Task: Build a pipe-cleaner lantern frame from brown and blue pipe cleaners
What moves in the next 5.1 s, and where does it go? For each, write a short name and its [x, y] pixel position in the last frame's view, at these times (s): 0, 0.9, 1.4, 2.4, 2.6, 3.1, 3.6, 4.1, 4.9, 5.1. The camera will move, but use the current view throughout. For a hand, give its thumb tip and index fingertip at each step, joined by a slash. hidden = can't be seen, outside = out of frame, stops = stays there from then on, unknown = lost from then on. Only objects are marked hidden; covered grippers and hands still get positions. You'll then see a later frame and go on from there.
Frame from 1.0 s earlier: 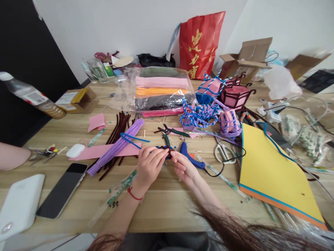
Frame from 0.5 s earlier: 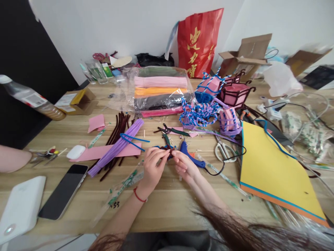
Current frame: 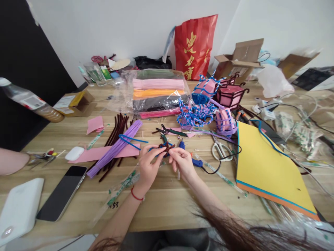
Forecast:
left hand: [164, 152]/[166, 149] [164, 155]/[170, 151] [164, 155]/[169, 152] [153, 143]/[151, 136] [155, 142]/[155, 137] [159, 145]/[159, 139] [159, 149]/[159, 141] [165, 150]/[161, 152] [161, 148]/[158, 141] [163, 149]/[161, 143]
right hand: [169, 150]/[168, 153] [170, 149]/[167, 153] [169, 150]/[165, 151] [174, 145]/[169, 144] [175, 144]/[169, 143] unknown

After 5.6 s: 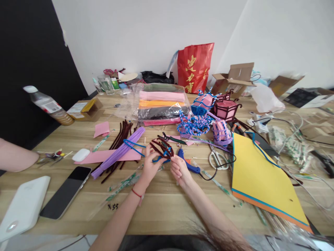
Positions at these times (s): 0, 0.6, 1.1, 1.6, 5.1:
left hand: [167, 156]/[163, 157] [159, 151]/[158, 145] [161, 152]/[160, 147] [164, 155]/[164, 149] [155, 148]/[156, 144]
right hand: [170, 155]/[166, 153] [164, 162]/[166, 158] [168, 157]/[173, 151] [169, 154]/[170, 154] unknown

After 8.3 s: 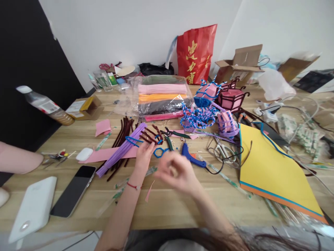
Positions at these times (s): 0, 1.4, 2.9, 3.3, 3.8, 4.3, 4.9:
brown and blue pipe-cleaner frame: [152, 136] [164, 143] [167, 153] [169, 159] [148, 139] [153, 139] [161, 142]
left hand: [151, 140]/[152, 136] [157, 150]/[161, 141] [154, 145]/[156, 141] [163, 154]/[166, 151] [142, 139]/[147, 136] [149, 142]/[151, 137] [161, 148]/[161, 143]
right hand: [156, 166]/[160, 164] [171, 152]/[174, 148] [177, 148]/[176, 145] [176, 150]/[172, 147] [166, 159]/[164, 158] [175, 149]/[173, 144] unknown

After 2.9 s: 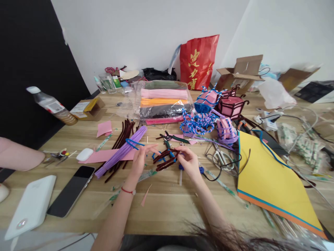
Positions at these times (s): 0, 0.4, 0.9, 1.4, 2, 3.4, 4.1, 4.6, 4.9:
brown and blue pipe-cleaner frame: [166, 158] [168, 163] [148, 142] [152, 143] [160, 146] [166, 130] [161, 122] [162, 118] [162, 117]
blue pipe-cleaner ring: hidden hidden [166, 157] [171, 153] hidden [171, 144] [168, 138] [170, 134] [169, 134]
left hand: [154, 149]/[156, 145] [162, 158]/[165, 155] [143, 142]/[147, 139] [149, 145]/[151, 141] [160, 152]/[161, 147] [169, 149]/[171, 133] [170, 143]/[166, 132] [165, 137]/[160, 131] [163, 135]/[157, 130]
right hand: [176, 153]/[176, 150] [174, 154]/[171, 152] [165, 163]/[163, 162] [174, 154]/[172, 149] unknown

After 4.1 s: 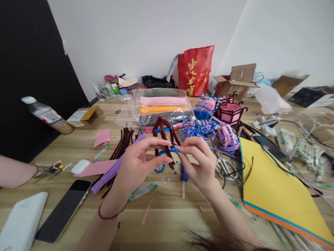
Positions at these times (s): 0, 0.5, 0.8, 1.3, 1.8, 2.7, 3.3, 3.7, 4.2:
brown and blue pipe-cleaner frame: [164, 135] [165, 131] [165, 129] [174, 137] [180, 138] [181, 163] [178, 154] [181, 155] [184, 155]
blue pipe-cleaner ring: [171, 151] [173, 146] [173, 147] [173, 143] [178, 145] [184, 163] [180, 153] [184, 154] [184, 158]
left hand: [174, 158]/[170, 146] [168, 151]/[164, 144] [166, 149]/[160, 144] [171, 152]/[161, 148] [168, 149]/[174, 141] [174, 157]/[184, 156] [175, 159]/[173, 157] [177, 161]/[177, 160] [173, 160]/[187, 155]
right hand: [180, 149]/[176, 153] [174, 150]/[177, 138] [182, 148]/[181, 145] [187, 140]/[187, 135] [183, 145]/[189, 149] [181, 162]/[176, 157] [179, 151]/[176, 150] [180, 146]/[175, 151] [182, 152]/[174, 150]

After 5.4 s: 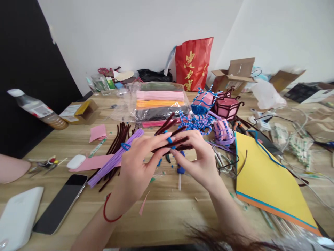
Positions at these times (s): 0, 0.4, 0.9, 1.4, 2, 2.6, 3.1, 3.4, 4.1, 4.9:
brown and blue pipe-cleaner frame: [170, 136] [169, 135] [167, 137] [168, 140] [170, 146] [171, 143] [167, 139] [165, 140] [163, 137] [167, 138]
blue pipe-cleaner ring: [172, 143] [172, 141] [172, 141] [173, 140] [175, 145] [173, 141] [170, 140] [170, 141] [163, 132] [166, 132]
blue hot glue gun: [181, 167] [181, 167] [181, 167] [181, 167] [181, 167] [181, 167] [181, 167] [181, 167] [181, 167] [204, 155]
left hand: [167, 149]/[173, 136] [165, 151]/[177, 140] [164, 150]/[173, 136] [164, 152]/[174, 139] [165, 148]/[169, 139] [167, 149]/[175, 140] [166, 148]/[169, 131] [164, 149]/[169, 133] [160, 143]/[163, 128] [162, 141]/[160, 125]
right hand: [172, 149]/[173, 151] [173, 148]/[174, 151] [176, 146]/[172, 148] [178, 147]/[174, 149] [202, 149]/[202, 139] [178, 147]/[179, 137] [173, 148]/[171, 148] [176, 146]/[170, 147] [191, 150]/[189, 136] [197, 159]/[200, 159]

